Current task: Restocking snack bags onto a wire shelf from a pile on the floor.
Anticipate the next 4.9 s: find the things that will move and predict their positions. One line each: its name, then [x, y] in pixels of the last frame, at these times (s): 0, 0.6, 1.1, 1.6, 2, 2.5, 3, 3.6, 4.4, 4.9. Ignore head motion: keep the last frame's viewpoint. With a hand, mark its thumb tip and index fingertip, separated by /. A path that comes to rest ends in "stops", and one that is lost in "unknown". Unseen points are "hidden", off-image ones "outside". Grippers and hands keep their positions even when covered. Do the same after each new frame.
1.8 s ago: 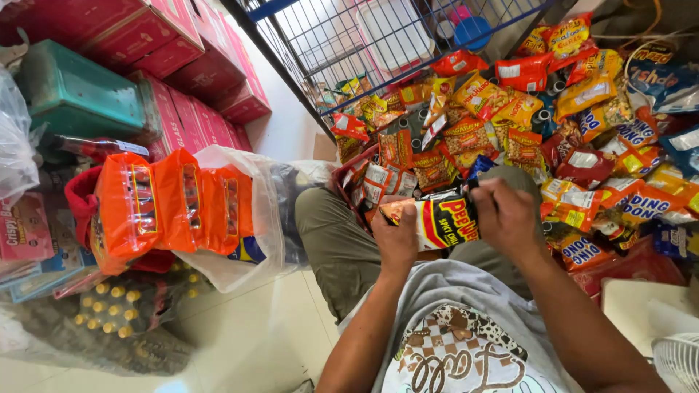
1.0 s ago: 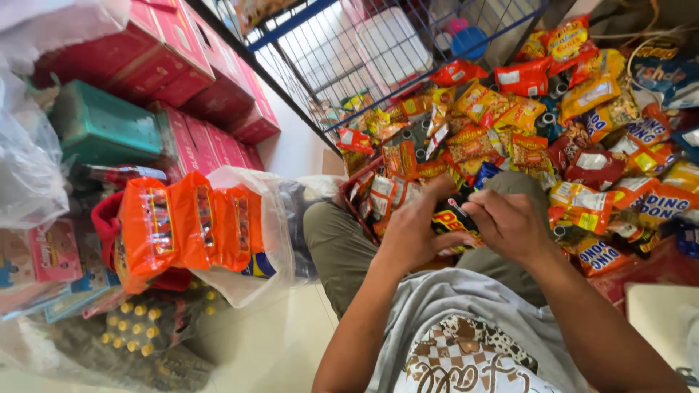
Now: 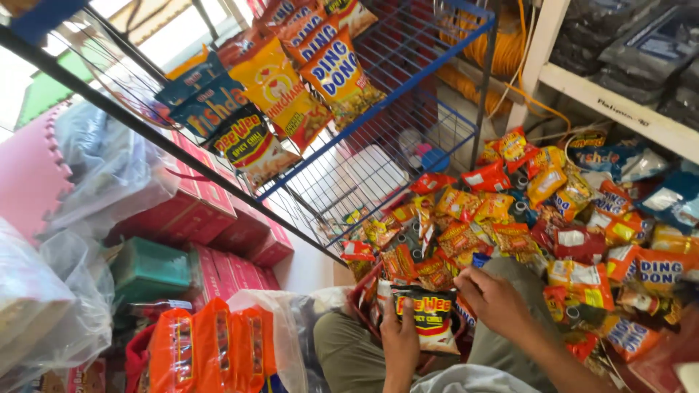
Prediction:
black Pee Wee Spicy Chili snack bag: [426, 318] [429, 226] [424, 100] outside outside [357, 12] [360, 0] hidden hidden hidden
left hand: [411, 302]/[407, 297] [398, 216]/[382, 205] [401, 110]/[372, 82] outside outside outside/[327, 5] outside [400, 322]/[398, 306] [406, 318]/[398, 308] [407, 317]/[399, 308]
right hand: [456, 286]/[461, 287] [454, 232]/[462, 199] [449, 105]/[460, 64] outside outside [377, 22]/outside [410, 9]/outside [530, 269]/[533, 261] outside [563, 391]/[556, 371]

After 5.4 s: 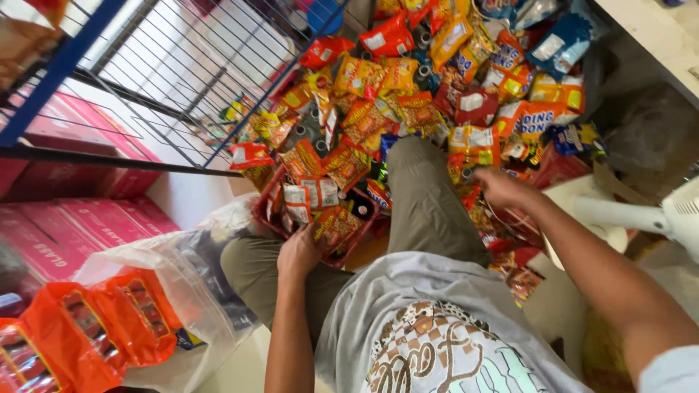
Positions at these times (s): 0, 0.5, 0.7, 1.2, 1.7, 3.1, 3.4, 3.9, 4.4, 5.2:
dark red Marty's Cracklin' snack bag: [475, 106] [477, 98] [477, 97] [323, 185] [338, 207] [341, 225] [342, 227] [339, 235] [340, 225] [345, 225]
left hand: [327, 235]/[318, 222] [323, 236]/[316, 227] [325, 231]/[316, 225] [341, 204]/[283, 178] [327, 200]/[333, 201] [310, 209]/[322, 210] [314, 208]/[325, 215] [311, 211]/[320, 211] [318, 213]/[325, 208] [333, 218]/[328, 209]
right hand: [486, 191]/[470, 177] [455, 122]/[447, 106] [454, 122]/[453, 108] [355, 166]/[344, 159] [347, 187]/[334, 180] [350, 200]/[343, 194] [351, 201]/[346, 197] [348, 208]/[340, 201] [352, 195]/[343, 195] [349, 209]/[343, 206]

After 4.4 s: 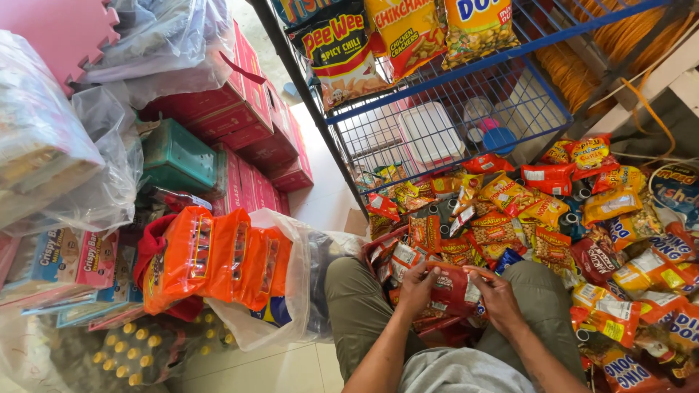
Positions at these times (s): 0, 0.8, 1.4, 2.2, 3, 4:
dark red Marty's Cracklin' snack bag: [452, 288] [456, 291] [451, 292] [461, 270] [453, 261] [434, 257]
left hand: [439, 268]/[445, 268] [449, 279]/[447, 271] [442, 272]/[444, 267] [451, 280]/[452, 274] [446, 271]/[446, 272] [451, 281]/[433, 251]
right hand: [473, 272]/[463, 268] [464, 281]/[457, 277] [469, 277]/[462, 270] [490, 266]/[484, 260] [459, 282]/[456, 278] [440, 302]/[448, 272]

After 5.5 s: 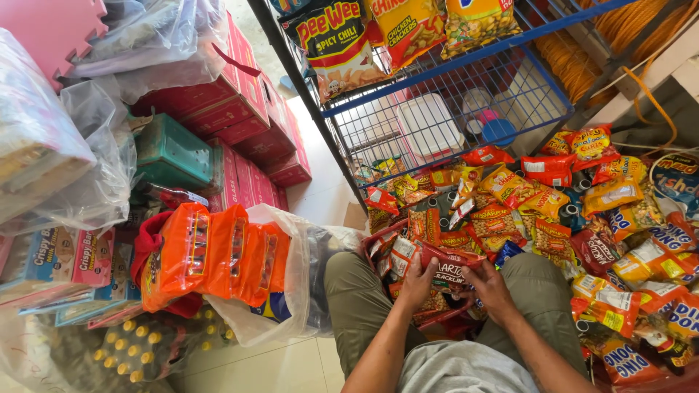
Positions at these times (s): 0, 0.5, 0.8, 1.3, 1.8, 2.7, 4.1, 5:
dark red Marty's Cracklin' snack bag: [450, 271] [449, 274] [450, 275] [446, 277] [448, 281] [450, 282] [592, 54] outside
left hand: [435, 258]/[428, 250] [435, 257]/[436, 251] [436, 259]/[437, 253] [438, 261]/[438, 258] [442, 263]/[438, 254] [442, 263]/[439, 257] [576, 38]/[555, 18] outside
right hand: [465, 269]/[464, 255] [463, 268]/[460, 261] [462, 268]/[459, 262] [460, 269]/[457, 261] [459, 268]/[457, 262] [458, 267]/[458, 259] [566, 86]/[688, 6] outside

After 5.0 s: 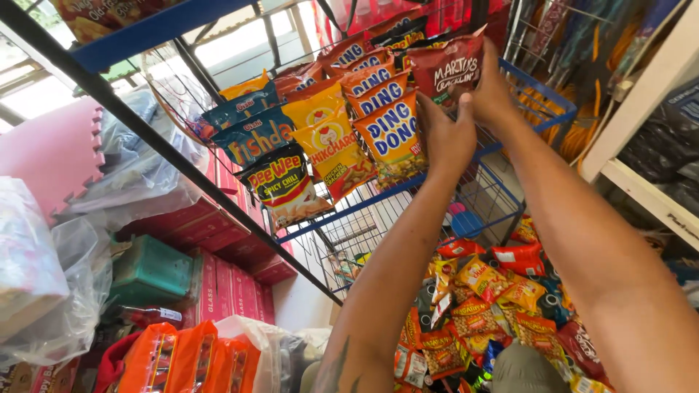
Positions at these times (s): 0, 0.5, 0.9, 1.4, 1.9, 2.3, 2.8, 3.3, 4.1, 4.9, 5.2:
dark red Marty's Cracklin' snack bag: [451, 72] [431, 74] hidden hidden hidden hidden hidden hidden hidden hidden hidden
dark red Marty's Cracklin' snack bag: [581, 344] [581, 344] [581, 344] [581, 344] [581, 344] [581, 344] [581, 344] [581, 344] [572, 297] [572, 292] [536, 279]
left hand: [469, 93]/[416, 87] [461, 97]/[409, 95] [434, 239]/[427, 209] [387, 355]/[393, 337] [393, 366]/[400, 357] [392, 362]/[402, 350] [402, 359]/[408, 349] [399, 369]/[402, 358] [405, 367]/[408, 354] [408, 370]/[408, 360] [417, 367]/[413, 343]
right hand: [449, 88]/[479, 32] [436, 95]/[463, 48] [495, 107]/[502, 75] [424, 339]/[424, 331] [432, 355]/[432, 348] [429, 355]/[430, 349] [420, 347]/[421, 341] [526, 342]/[519, 341] [550, 318]/[552, 307] [568, 313]/[564, 303] [547, 290]/[544, 284]

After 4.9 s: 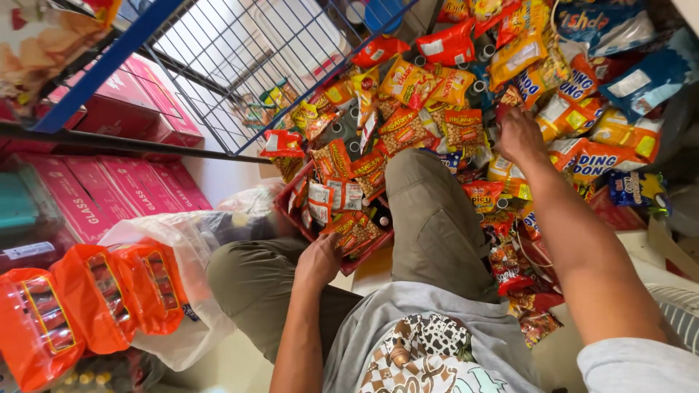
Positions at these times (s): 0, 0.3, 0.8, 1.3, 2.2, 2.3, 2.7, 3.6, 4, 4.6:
dark red Marty's Cracklin' snack bag: [510, 106] [472, 102] [306, 222] [302, 209] [323, 207] [320, 208] [318, 215] [316, 172] [316, 129] [397, 64]
left hand: [340, 248]/[339, 236] [346, 246]/[338, 223] [295, 263]/[270, 238] [283, 250]/[273, 232] [291, 234]/[282, 218] [291, 239]/[286, 222] [285, 237]/[280, 220] [281, 196]/[280, 176] [297, 156]/[267, 129] [373, 63]/[344, 35]
right hand: [505, 132]/[501, 122] [485, 118]/[480, 112] [324, 236]/[314, 230] [353, 266]/[345, 254] [424, 255]/[399, 218] [424, 246]/[399, 212] [408, 235]/[388, 209] [317, 202]/[313, 157] [310, 140]/[306, 100] [420, 28]/[414, 13]

